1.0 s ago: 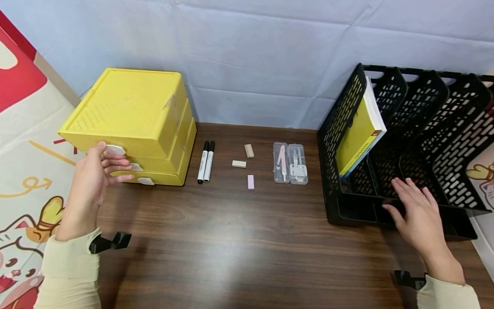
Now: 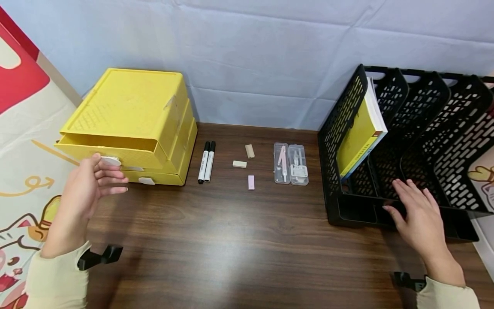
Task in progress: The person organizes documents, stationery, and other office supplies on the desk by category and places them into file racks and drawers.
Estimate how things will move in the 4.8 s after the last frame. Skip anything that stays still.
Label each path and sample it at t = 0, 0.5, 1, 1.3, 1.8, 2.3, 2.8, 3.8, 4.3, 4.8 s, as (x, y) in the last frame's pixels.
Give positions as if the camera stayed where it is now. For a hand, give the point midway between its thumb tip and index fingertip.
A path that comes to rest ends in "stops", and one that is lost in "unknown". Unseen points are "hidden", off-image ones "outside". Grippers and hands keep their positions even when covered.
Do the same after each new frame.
yellow plastic drawer with white handle: (111, 151) (109, 154) (105, 159) (104, 161) (100, 164) stops
left hand: (116, 160) (111, 168) (105, 179) (103, 185) (97, 193) (95, 198) (96, 199) (97, 187) (149, 176) (214, 180)

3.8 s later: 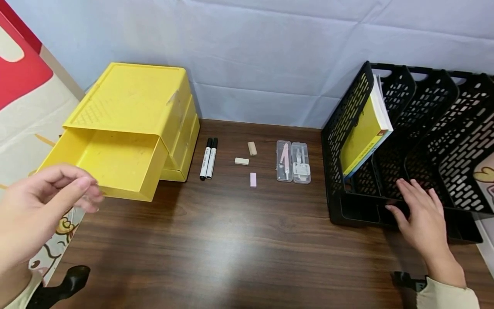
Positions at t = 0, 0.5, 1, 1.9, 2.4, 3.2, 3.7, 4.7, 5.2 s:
white marker with black cap: (206, 159) (206, 159) (206, 159) (206, 159) (207, 157) (209, 158) (214, 154) (229, 170) (204, 177)
left hand: (99, 183) (151, 173) (216, 177) (219, 153) (212, 156) (214, 162) (216, 158) (225, 173) (203, 180)

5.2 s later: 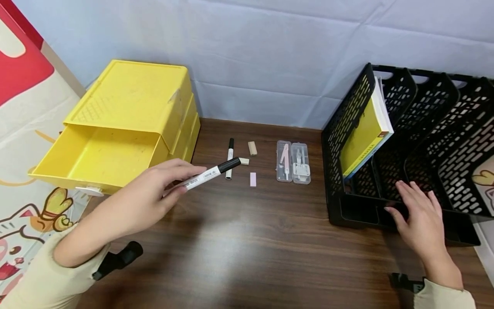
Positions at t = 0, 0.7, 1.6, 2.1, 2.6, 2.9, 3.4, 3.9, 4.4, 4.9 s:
white marker with black cap: (206, 176) (165, 155) (115, 153) (116, 166) (114, 173) (114, 174) (114, 176) (115, 183) hidden hidden
left hand: (204, 179) (159, 158) (106, 155) (113, 168) (117, 175) (118, 175) (119, 177) (119, 181) (120, 177) (124, 164)

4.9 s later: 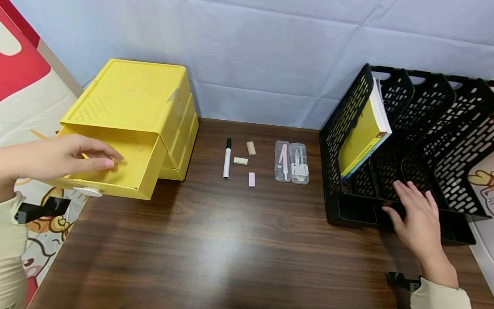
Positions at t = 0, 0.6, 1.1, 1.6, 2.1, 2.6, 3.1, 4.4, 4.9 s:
left hand: (122, 164) (132, 148) (160, 147) (191, 161) (226, 184) (247, 186) (243, 166) (233, 160) (234, 155)

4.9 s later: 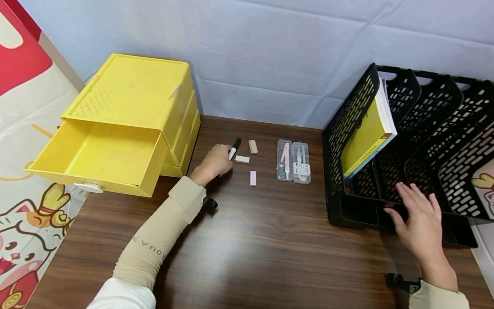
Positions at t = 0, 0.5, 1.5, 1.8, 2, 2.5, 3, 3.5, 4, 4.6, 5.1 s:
white marker with black cap: (230, 156) (231, 157) (233, 165) (232, 169) (231, 173) (228, 181) (220, 183) (196, 168) (146, 145) (114, 139) (113, 149)
left hand: (236, 154) (238, 156) (237, 166) (235, 171) (235, 175) (230, 183) (218, 184) (199, 170) (151, 148) (113, 142) (110, 153)

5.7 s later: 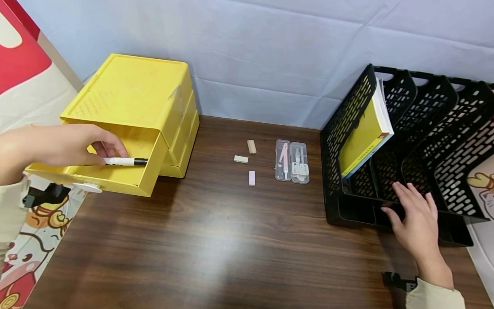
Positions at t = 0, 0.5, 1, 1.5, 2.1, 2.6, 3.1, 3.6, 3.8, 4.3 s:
white marker with black cap: (117, 161) (118, 166) (113, 173) (110, 176) stops
left hand: (123, 163) (126, 167) (124, 170) (123, 175) (125, 169) (98, 163) (54, 173) (73, 194) (82, 191) (96, 191)

